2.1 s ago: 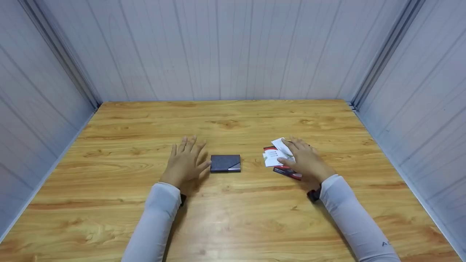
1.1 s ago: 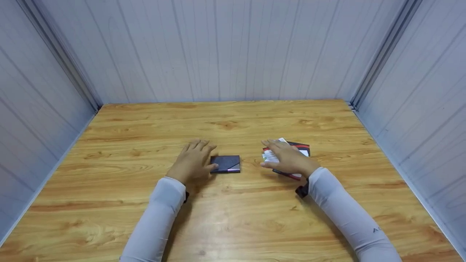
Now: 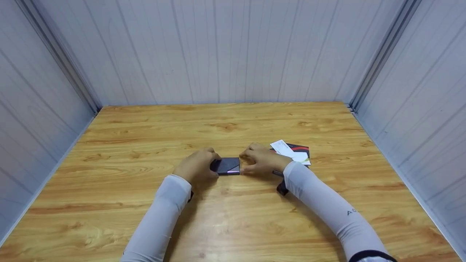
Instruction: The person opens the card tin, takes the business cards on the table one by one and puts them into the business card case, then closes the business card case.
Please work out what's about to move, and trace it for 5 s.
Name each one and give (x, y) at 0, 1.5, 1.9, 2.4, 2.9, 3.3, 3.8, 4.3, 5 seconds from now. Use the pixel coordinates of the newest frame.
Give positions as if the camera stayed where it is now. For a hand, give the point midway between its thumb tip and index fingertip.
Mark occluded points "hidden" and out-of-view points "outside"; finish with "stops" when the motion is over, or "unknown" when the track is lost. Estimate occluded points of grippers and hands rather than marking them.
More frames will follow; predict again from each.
left hand: (216, 169) (216, 169) (218, 166) (216, 156) (215, 147) (215, 144) (217, 153) (217, 159) (216, 158)

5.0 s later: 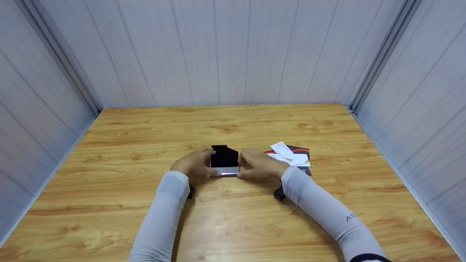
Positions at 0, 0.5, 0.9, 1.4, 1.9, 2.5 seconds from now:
right hand: (236, 168) (249, 159) (264, 150) (280, 149) stops

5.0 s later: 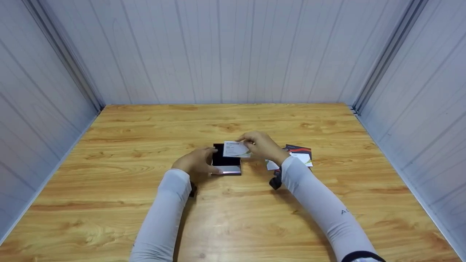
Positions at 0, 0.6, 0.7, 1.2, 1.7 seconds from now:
white printed business card: (237, 149) (227, 153) (227, 153) (226, 155) (225, 160)
right hand: (238, 142) (228, 145) (228, 145) (227, 147) (227, 154)

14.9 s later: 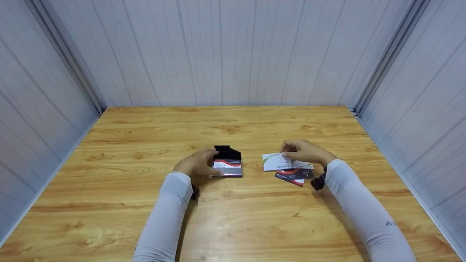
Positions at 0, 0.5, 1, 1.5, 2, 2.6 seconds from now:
white business card with green curve: (277, 162) (268, 157) (251, 152) (237, 152) (231, 154) (227, 158)
right hand: (279, 154) (271, 149) (255, 145) (241, 145) (235, 146) (231, 149)

